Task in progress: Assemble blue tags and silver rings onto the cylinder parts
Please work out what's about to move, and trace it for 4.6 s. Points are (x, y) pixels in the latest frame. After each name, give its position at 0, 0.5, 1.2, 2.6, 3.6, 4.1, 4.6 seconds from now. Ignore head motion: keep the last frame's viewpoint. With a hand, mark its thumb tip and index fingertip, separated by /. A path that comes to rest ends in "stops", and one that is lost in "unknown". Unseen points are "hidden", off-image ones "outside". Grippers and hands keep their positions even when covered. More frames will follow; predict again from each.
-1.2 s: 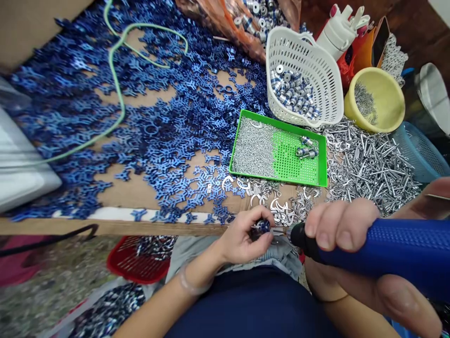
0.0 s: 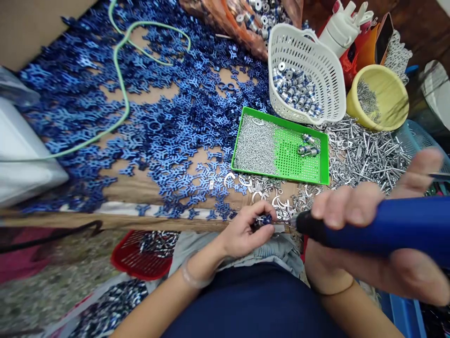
blue electric screwdriver: (380, 226) (390, 136) stops
cylinder with blue tag and ring: (262, 222) (251, 220) (247, 215) hidden hidden hidden hidden
blue three-pronged tag: hidden hidden hidden hidden (250, 218) (254, 227) (261, 241)
small silver hook: hidden hidden hidden hidden hidden (299, 194) (270, 237)
left hand: (274, 229)/(273, 224) (243, 221)/(261, 217) (242, 208)/(253, 188) (181, 244)/(177, 252) (244, 227)/(250, 219) (250, 231)/(253, 225) (266, 247)/(259, 235)

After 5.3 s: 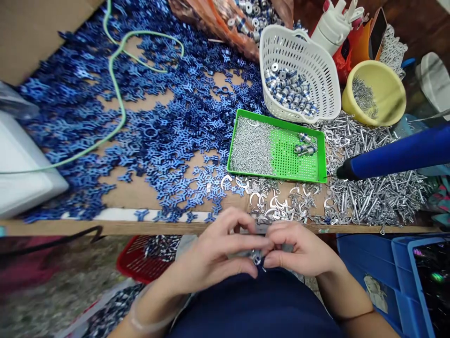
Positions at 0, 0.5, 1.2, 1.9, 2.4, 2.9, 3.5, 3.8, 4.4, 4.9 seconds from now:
blue three-pronged tag: (257, 258) (255, 244) (260, 241) (241, 230) (243, 231) (251, 223) (184, 209) (167, 216) (174, 215) (162, 217)
small silver hook: hidden hidden hidden hidden (265, 205) (260, 228) hidden hidden hidden hidden
left hand: (256, 269)/(268, 246) (252, 249)/(254, 246) (261, 249)/(256, 241) (241, 235)/(238, 227) (242, 235)/(239, 229) (251, 229)/(246, 222) (186, 214)/(173, 213) (169, 218)/(152, 218) (176, 218)/(161, 218) (164, 222)/(149, 221)
right hand: (260, 265)/(265, 270) (276, 202)/(268, 202) (270, 227)/(274, 222) (286, 205)/(284, 208) (269, 203)/(269, 200) (264, 240)/(261, 234) (265, 204)/(257, 198) (224, 197)/(223, 193) (231, 202)/(229, 202) (217, 210)/(216, 211)

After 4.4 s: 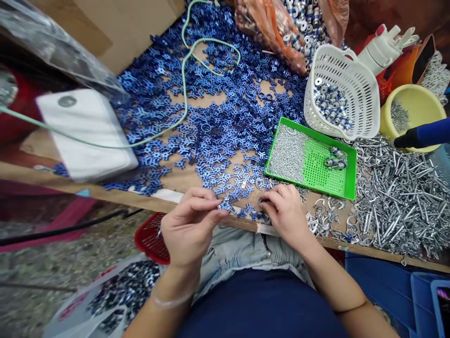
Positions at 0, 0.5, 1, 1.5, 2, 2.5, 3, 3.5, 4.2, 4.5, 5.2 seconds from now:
silver and blue cylinder part: (338, 164) (338, 164) (338, 164) (338, 164) (338, 164) (338, 164) (338, 164) (338, 164) (338, 164) (338, 164) (327, 170)
blue three-pronged tag: (225, 205) (217, 205) (206, 204) (202, 203) (192, 200) (216, 212) (255, 229) (276, 230) (270, 229) (266, 219) (266, 214)
silver open ring: hidden hidden hidden hidden hidden hidden (260, 220) (271, 224) (269, 226) (265, 216) (265, 211)
left hand: (225, 207)/(217, 206) (217, 209)/(209, 207) (208, 208)/(196, 205) (204, 207)/(192, 205) (193, 205)/(181, 203) (219, 214)/(211, 210) (254, 234)/(251, 232) (262, 256)/(256, 225) (269, 229)/(281, 229) (263, 221)/(272, 213) (267, 218)/(270, 209)
right hand: (264, 201)/(261, 200) (253, 207)/(251, 207) (265, 218)/(263, 214) (273, 195)/(263, 189) (261, 179)/(253, 176) (242, 175)/(246, 176) (255, 228)/(261, 225) (274, 237)/(276, 228) (364, 193)/(368, 187) (350, 161)/(348, 159) (335, 178)/(335, 178)

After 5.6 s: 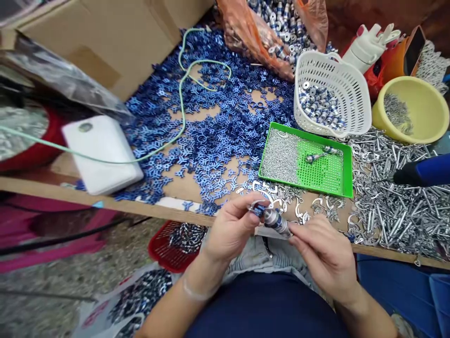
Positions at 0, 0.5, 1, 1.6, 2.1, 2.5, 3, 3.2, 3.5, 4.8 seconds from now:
blue electric screwdriver: (425, 172) (425, 172) (425, 172) (425, 172) (425, 172) outside outside outside outside (416, 250)
silver and blue cylinder part: (276, 221) (275, 236) (269, 231) (267, 232) (269, 231) (288, 234) stops
blue three-pronged tag: (257, 210) (261, 228) (259, 229) (264, 232) (265, 228) (284, 233) stops
silver open ring: (257, 206) (259, 224) (254, 223) (270, 229) (264, 226) hidden hidden hidden hidden hidden
left hand: (260, 216)/(266, 204) (265, 237)/(275, 225) (257, 224)/(263, 230) (272, 234)/(281, 225) (267, 228)/(272, 233) (298, 239)/(293, 247) (298, 237)/(294, 244) (297, 237)/(296, 243) (296, 234)/(296, 240) (293, 240)/(295, 244)
right hand: (294, 242)/(283, 231) (287, 246)/(280, 244) (283, 240)/(287, 236) (286, 241)/(280, 222) unknown

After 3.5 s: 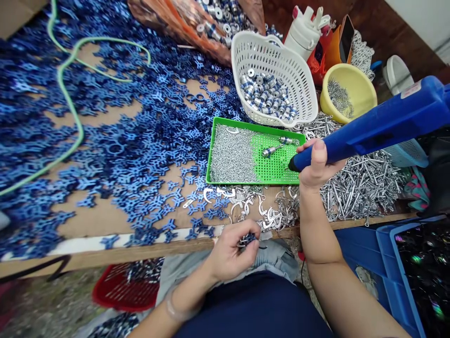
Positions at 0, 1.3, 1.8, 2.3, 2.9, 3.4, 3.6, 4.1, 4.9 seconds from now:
blue electric screwdriver: (371, 131) (334, 262) (347, 174) (352, 136) (373, 122) stops
silver and blue cylinder part: (247, 240) (248, 242) (243, 264) hidden hidden hidden hidden hidden hidden
blue three-pronged tag: (244, 240) (245, 243) (240, 265) hidden hidden hidden hidden hidden hidden
blue three-pronged tag: hidden hidden hidden hidden (208, 237) (228, 231) (230, 232) (235, 233) (231, 237)
left hand: (256, 238)/(256, 244) (255, 245)/(256, 248) (251, 267)/(259, 266) (138, 286)/(131, 294) (209, 247)/(210, 239) (220, 241)/(227, 231) (221, 240)/(229, 230) (231, 245)/(236, 241) (230, 247)/(229, 240)

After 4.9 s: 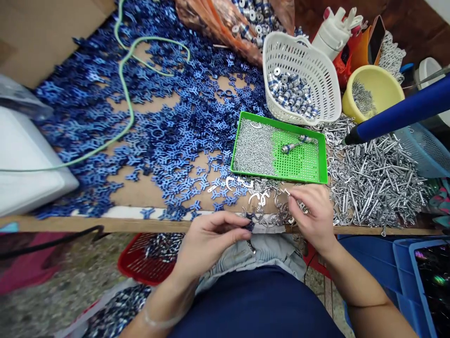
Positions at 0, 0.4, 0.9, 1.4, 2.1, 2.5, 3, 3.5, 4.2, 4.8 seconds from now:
blue three-pronged tag: (250, 223) (256, 235) (253, 227) (256, 222) (252, 226) (243, 221) (243, 221) (243, 222) (250, 231) (254, 241)
small silver hook: (286, 192) (265, 229) (262, 227) hidden hidden hidden hidden hidden hidden hidden
small silver hook: hidden hidden hidden hidden hidden hidden hidden hidden (257, 227) (257, 236)
left hand: (248, 232)/(248, 225) (255, 241)/(253, 232) (257, 235)/(250, 231) (251, 231)/(254, 231) (243, 241)/(250, 228) (236, 236)/(241, 223) (239, 231)/(240, 220) (238, 232)/(239, 220) (252, 236)/(250, 227) (256, 249)/(256, 237)
right hand: (288, 200)/(283, 196) (275, 223)/(264, 225) (264, 228)/(260, 224) (264, 219)/(261, 221) (260, 231)/(253, 228) (258, 215)/(249, 211) (260, 211)/(257, 212) (260, 211)/(259, 213) (264, 220)/(256, 223) (256, 240)/(259, 245)

